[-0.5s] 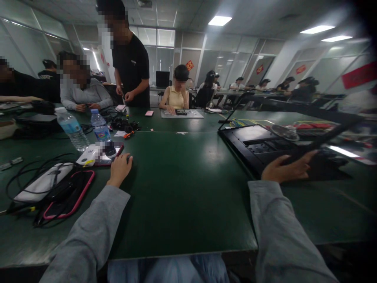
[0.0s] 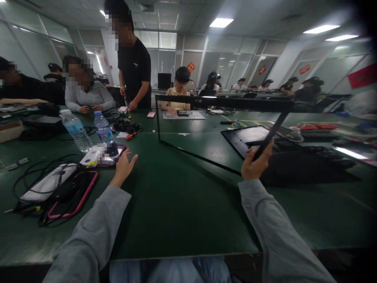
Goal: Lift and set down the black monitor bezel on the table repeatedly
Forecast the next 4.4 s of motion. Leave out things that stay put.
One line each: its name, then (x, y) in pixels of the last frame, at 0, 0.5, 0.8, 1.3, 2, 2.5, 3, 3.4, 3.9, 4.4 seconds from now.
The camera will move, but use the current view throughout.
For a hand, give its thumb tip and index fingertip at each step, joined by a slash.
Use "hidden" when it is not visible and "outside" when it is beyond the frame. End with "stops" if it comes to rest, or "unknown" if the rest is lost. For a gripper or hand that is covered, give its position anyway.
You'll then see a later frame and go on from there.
black monitor bezel frame: (215, 130) (187, 141) (186, 140) (190, 140) (189, 141) (188, 141) (188, 140) (188, 140) (187, 139) (181, 145)
left hand: (136, 156)/(129, 149) (137, 152)/(133, 163) (139, 154)/(133, 164) (141, 155)/(135, 164) (140, 154)/(135, 163) (140, 154)/(135, 164) (141, 153)/(141, 161) (140, 152)/(141, 160) (136, 150)/(141, 159) (138, 153)/(138, 157)

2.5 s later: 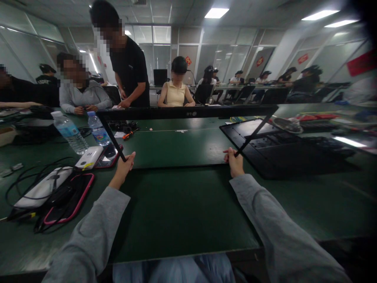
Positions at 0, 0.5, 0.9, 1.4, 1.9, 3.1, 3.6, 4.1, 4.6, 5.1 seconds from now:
black monitor bezel frame: (185, 138) (185, 137) (185, 137) (184, 136) (178, 142) (178, 156) (178, 156) (178, 156) (178, 157) (181, 154)
left hand: (136, 154)/(132, 164) (137, 153)/(138, 161) (136, 152)/(138, 159) (131, 150)/(137, 158) (134, 153)/(134, 156) (137, 162)/(135, 161) (136, 162)/(135, 159) (135, 162)/(135, 159) (138, 161)/(136, 157) (154, 168)/(152, 164)
right hand: (230, 147)/(225, 153) (229, 147)/(224, 153) (228, 147)/(224, 154) (227, 148)/(224, 154) (224, 150)/(223, 154) (224, 159)/(225, 156) (224, 159)/(224, 156) (224, 158)/(223, 155) (224, 158)/(223, 153) (227, 158)/(224, 153)

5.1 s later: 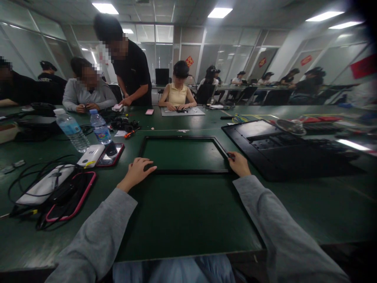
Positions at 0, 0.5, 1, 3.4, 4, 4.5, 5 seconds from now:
black monitor bezel frame: (183, 154) (184, 153) (185, 153) (190, 133) (185, 124) (188, 132) (186, 137)
black monitor back cover: (285, 149) (285, 149) (285, 149) (284, 150) (216, 146) (185, 145) (186, 144)
left hand: (156, 168)/(153, 164) (157, 173)/(156, 165) (156, 171)/(156, 165) (152, 160)/(151, 158) (148, 156)/(146, 153) (149, 158)/(147, 155) (157, 163)/(155, 159)
right hand: (229, 159)/(227, 154) (230, 159)/(228, 155) (230, 160)/(228, 153) (276, 174)/(311, 176) (235, 164)/(248, 153) (229, 150)/(228, 146) (231, 147)/(233, 143)

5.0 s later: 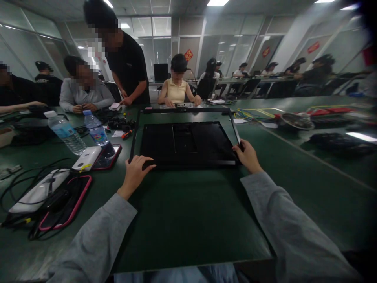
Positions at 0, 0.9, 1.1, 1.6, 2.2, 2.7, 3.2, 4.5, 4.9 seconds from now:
black monitor bezel frame: (185, 137) (182, 145) (181, 146) (182, 144) (180, 149) (177, 151) stops
black monitor back cover: (186, 143) (186, 143) (186, 143) (186, 143) (180, 149) (178, 150) stops
left hand: (155, 165)/(152, 161) (156, 173)/(150, 172) (143, 160)/(139, 156) (137, 159)/(134, 160) (136, 160)/(132, 159) (133, 161)/(127, 162) (132, 159)/(126, 157) (178, 165)/(176, 155) (167, 161)/(164, 151)
right hand: (233, 146)/(235, 141) (231, 149)/(230, 143) (230, 150)/(229, 144) (231, 150)/(230, 144) (229, 152)/(228, 145) (227, 151)/(226, 145) (229, 150)/(229, 145) (182, 161)/(183, 153) (190, 156)/(193, 145)

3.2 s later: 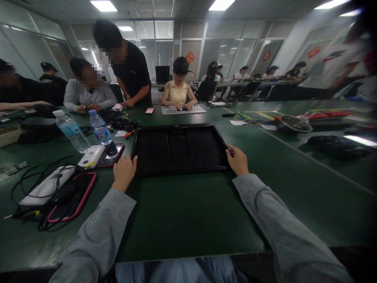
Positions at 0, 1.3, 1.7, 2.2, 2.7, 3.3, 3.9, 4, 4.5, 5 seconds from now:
left hand: (135, 157)/(129, 155) (179, 163)/(178, 155) (169, 160)/(166, 150) (154, 157)/(153, 148) (145, 153)/(134, 146) (146, 154)/(135, 146) (154, 159)/(151, 149) (154, 159)/(151, 149) (155, 159)/(151, 149) (153, 157)/(148, 148)
right hand: (229, 151)/(228, 146) (183, 160)/(184, 152) (191, 156)/(194, 145) (203, 152)/(208, 144) (210, 149)/(223, 142) (209, 150)/(221, 142) (202, 153)/(207, 144) (202, 153)/(206, 145) (202, 153)/(206, 145) (206, 150)/(214, 140)

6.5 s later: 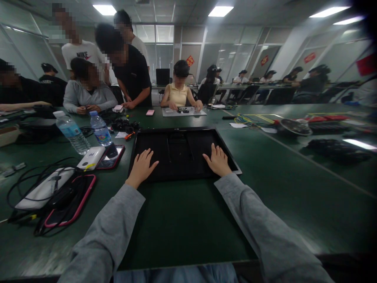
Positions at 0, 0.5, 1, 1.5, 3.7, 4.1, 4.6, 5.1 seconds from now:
left hand: (157, 161)/(153, 152) (155, 157)/(153, 147) (169, 166)/(166, 153) (164, 161)/(164, 151) (138, 157)/(136, 152) stops
right hand: (205, 154)/(213, 145) (207, 152)/(214, 142) (187, 161)/(191, 149) (193, 157)/(195, 147) (229, 160)/(227, 152) stops

